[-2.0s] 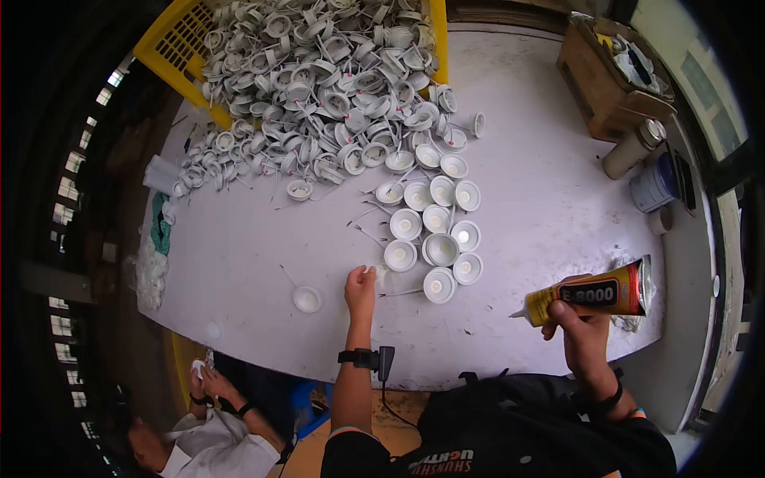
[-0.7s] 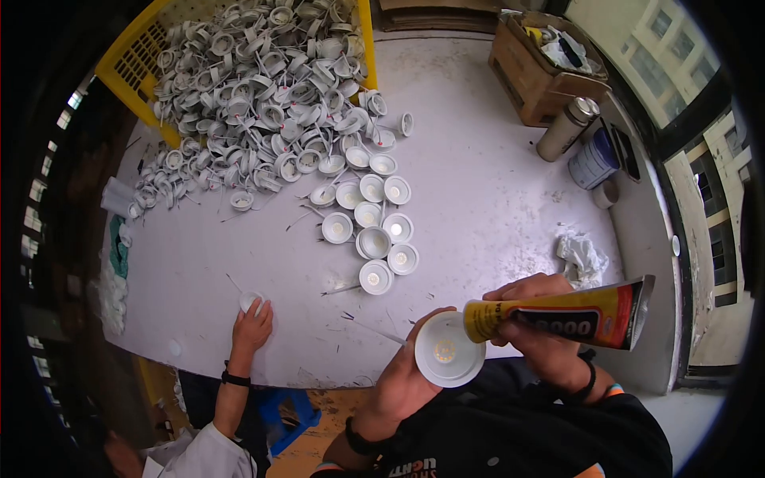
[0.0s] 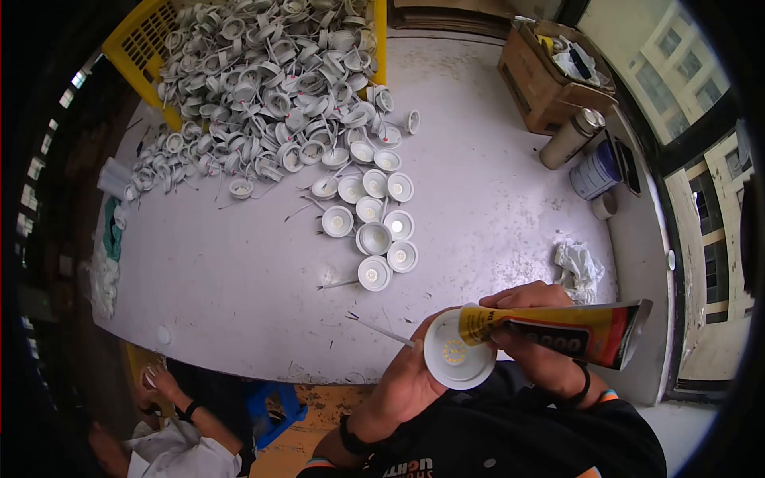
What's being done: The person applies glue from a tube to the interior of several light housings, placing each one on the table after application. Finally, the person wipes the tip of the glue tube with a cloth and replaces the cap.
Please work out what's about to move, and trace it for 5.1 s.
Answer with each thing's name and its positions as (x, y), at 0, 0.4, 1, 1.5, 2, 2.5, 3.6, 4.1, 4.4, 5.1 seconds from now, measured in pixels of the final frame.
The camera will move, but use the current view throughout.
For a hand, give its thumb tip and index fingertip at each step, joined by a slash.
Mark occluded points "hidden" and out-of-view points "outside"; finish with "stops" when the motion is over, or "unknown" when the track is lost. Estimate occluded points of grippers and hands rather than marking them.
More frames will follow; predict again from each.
yellow E-8000 glue tube: (556, 331) (553, 339) (550, 343) (535, 300) (526, 267) (517, 238) (580, 295) (574, 325) (567, 328) (562, 343)
white round light housing: (459, 349) (451, 347) (435, 341) (427, 332) (277, 289) (245, 257) stops
white round light housing: (337, 220) (337, 220) (337, 220) (337, 220) (337, 220) (337, 220) (412, 320) (464, 344) (465, 347) (443, 343)
left hand: (414, 338)/(458, 313) (408, 336)/(449, 311) (392, 340)/(422, 304) (386, 326)/(428, 303) (255, 287)/(275, 281) (287, 250)/(287, 250) (369, 301)/(422, 283) (420, 330)/(462, 312) (418, 334)/(462, 314) (404, 340)/(442, 312)
right hand: (500, 337)/(506, 311) (494, 334)/(504, 312) (483, 374)/(483, 343) (483, 312)/(492, 288) (487, 280)/(495, 262) (485, 246)/(490, 236) (541, 307)/(545, 281) (517, 330)/(532, 302) (508, 330)/(524, 304) (506, 338)/(518, 309)

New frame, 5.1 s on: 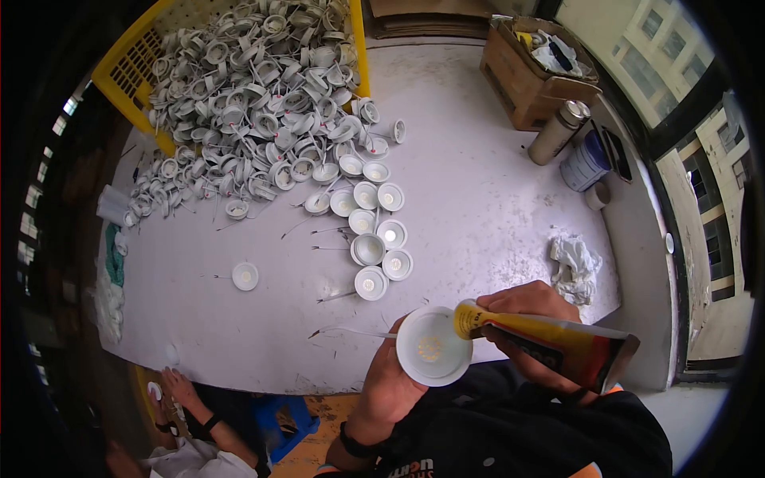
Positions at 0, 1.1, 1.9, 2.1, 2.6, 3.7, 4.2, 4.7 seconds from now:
yellow E-8000 glue tube: (546, 341) (533, 288) (505, 232) (507, 219) (516, 229) (554, 316) (544, 319) (545, 331)
white round light housing: (434, 347) (337, 308) (253, 296) stops
white round light housing: (317, 203) (317, 203) (317, 203) (317, 203) (295, 239) (454, 338) (450, 339) (441, 336)
left hand: (393, 346)/(431, 317) (309, 311)/(340, 294) (293, 245)/(298, 246) (315, 209)/(321, 218) (295, 243)/(302, 246) (408, 332)/(449, 311) (409, 337)/(450, 311) (399, 337)/(438, 310)
right hand: (490, 338)/(497, 310) (485, 303)/(495, 278) (469, 242)/(477, 232) (473, 228)/(481, 221) (486, 236)/(492, 227) (493, 327)/(510, 300) (487, 330)/(492, 301) (486, 329)/(499, 301)

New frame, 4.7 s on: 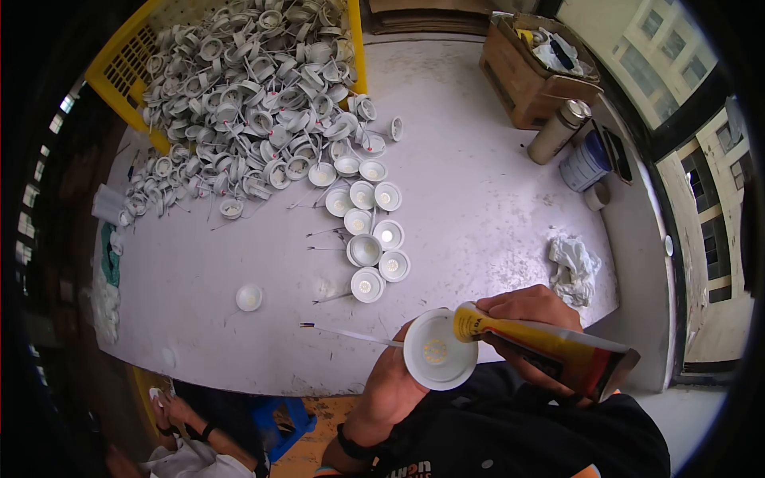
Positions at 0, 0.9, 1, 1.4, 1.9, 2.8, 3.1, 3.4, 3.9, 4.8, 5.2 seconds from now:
yellow E-8000 glue tube: (546, 344) (526, 310) (525, 305) (524, 280) (512, 252) (552, 293) (567, 328) (555, 334) (547, 338) (544, 343) (523, 315)
white round light housing: (440, 349) (434, 339) (428, 338) (284, 307) (235, 288) stops
white round light housing: (367, 284) (367, 284) (367, 284) (367, 284) (367, 284) (370, 342) (431, 354) (453, 357) (444, 354) (427, 348) (441, 347)
left hand: (396, 348)/(436, 317) (394, 339)/(429, 304) (387, 336)/(425, 304) (262, 306)/(285, 298) (275, 310)/(279, 310) (369, 341)/(378, 320) (388, 340)/(428, 314) (408, 350)/(451, 328) unknown
right hand: (486, 341)/(500, 314) (465, 316)/(474, 293) (469, 317)/(478, 292) (482, 296)/(490, 276) (474, 267)/(482, 251) (513, 309)/(519, 287) (512, 341)/(525, 306) (493, 345)/(511, 314) (486, 346)/(496, 320) (480, 376)/(481, 347) (464, 327)/(474, 305)

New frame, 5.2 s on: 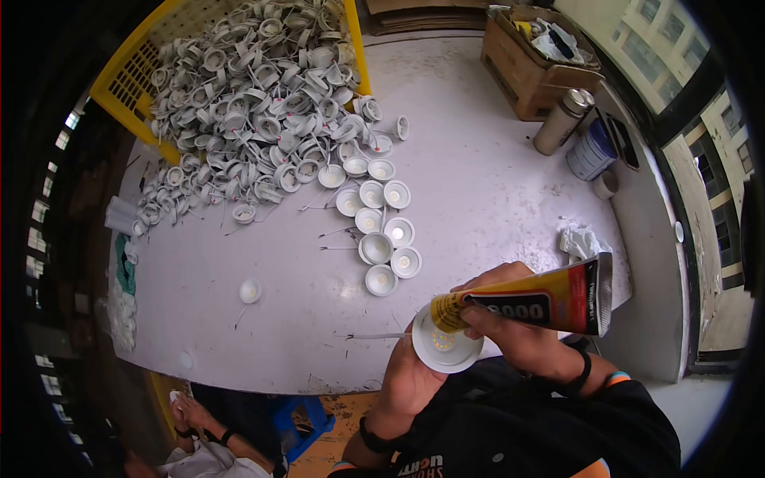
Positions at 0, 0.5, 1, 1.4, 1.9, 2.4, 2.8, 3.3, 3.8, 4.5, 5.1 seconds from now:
yellow E-8000 glue tube: (526, 302) (531, 275) (520, 257) (534, 262) (551, 290) (564, 317) (550, 322) (547, 334) (545, 360) (526, 312) (522, 289)
white round light housing: (447, 336) (304, 311) (274, 302) stops
white round light housing: (380, 280) (380, 280) (380, 280) (390, 305) (409, 340) (455, 346) (455, 351) (456, 352) (438, 347) (444, 339) (294, 335)
left hand: (400, 332)/(441, 302) (284, 311)/(304, 305) (361, 295)/(358, 292) (385, 303)/(377, 300) (405, 338)/(416, 318) (417, 338)/(460, 317) (416, 344)/(459, 318) (418, 346)/(455, 318) (400, 352)/(429, 315) (407, 340)/(440, 307) (278, 340)/(296, 332)
right hand: (468, 315)/(478, 293) (492, 294)/(498, 275) (482, 277)/(488, 259) (497, 280)/(503, 263) (512, 311)/(517, 286) (505, 333)/(520, 299) (490, 335)/(503, 308) (486, 340)/(493, 314) (499, 357)/(504, 323) (467, 322)/(476, 298) (480, 306)/(487, 288)

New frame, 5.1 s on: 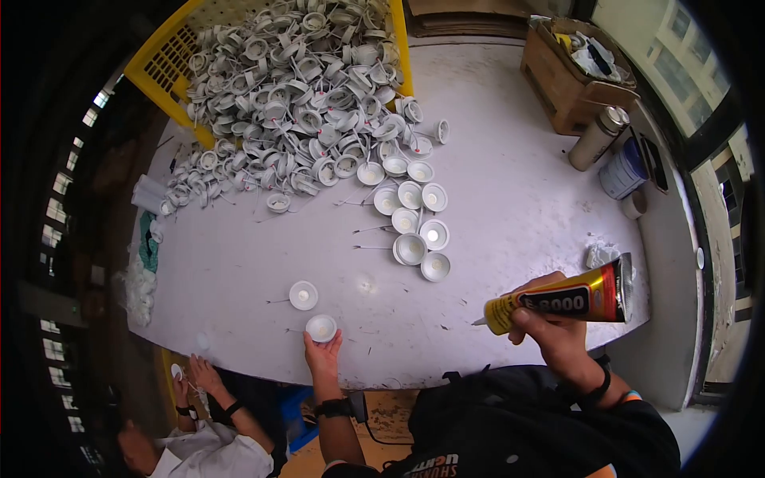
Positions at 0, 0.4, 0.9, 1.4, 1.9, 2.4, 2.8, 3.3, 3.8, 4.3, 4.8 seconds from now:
yellow E-8000 glue tube: (558, 300) (562, 280) (570, 258) (572, 255) (584, 278) (589, 314) (584, 327) (573, 331) (571, 343) (571, 361) (556, 335)
white round light housing: (320, 327) (299, 317) (299, 317) hidden hidden hidden hidden hidden hidden hidden hidden
white round light housing: (410, 249) (410, 249) (410, 249) (416, 247) (397, 286) (465, 336) (486, 343) (487, 349) (487, 347) (472, 343) (474, 337)
left hand: (303, 331)/(321, 324) (316, 327)/(317, 325) (399, 248)/(383, 238) (409, 243)/(404, 233) (400, 280)/(396, 266) (435, 324)/(466, 302) (453, 329)/(488, 310) (447, 336)/(489, 317) (447, 336)/(489, 320) (431, 342)/(467, 312) (432, 330)/(476, 306)
right hand: (518, 313)/(525, 296) (525, 292)/(532, 276) (537, 269)/(542, 255) (539, 267)/(544, 254) (549, 290)/(556, 274) (549, 325)/(557, 301) (527, 334)/(544, 309) (521, 338)/(530, 310) (516, 340)/(528, 315) (525, 350)/(542, 325) (497, 346)/(504, 329)

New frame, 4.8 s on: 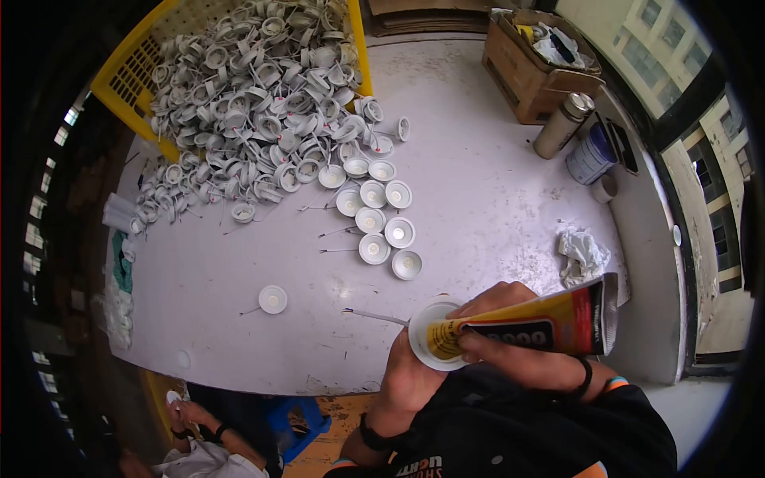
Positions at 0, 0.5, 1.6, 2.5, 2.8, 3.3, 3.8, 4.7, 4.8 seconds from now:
yellow E-8000 glue tube: (526, 327) (533, 294) (520, 244) (547, 275) (557, 305) (546, 324) (540, 327) (530, 337) (523, 323)
white round light housing: (441, 336) (415, 332) (244, 318) stops
white round light housing: (374, 249) (374, 249) (374, 249) (389, 309) (440, 334) (454, 345) (455, 347) (437, 337) (441, 338)
left hand: (397, 331)/(442, 302) (374, 331)/(407, 304) (356, 272)/(358, 273) (374, 310)/(393, 289) (402, 325)/(442, 306) (411, 335)/(455, 317) (409, 336)/(460, 318) (395, 341)/(431, 312) (402, 338)/(441, 308)
right hand: (464, 344)/(470, 326) (482, 310)/(491, 284) (487, 262)/(492, 250) (511, 295)/(516, 275) (507, 315)/(515, 289) (488, 333)/(501, 309) (485, 337)/(491, 309) (474, 362)/(473, 337) (467, 343)/(470, 319)

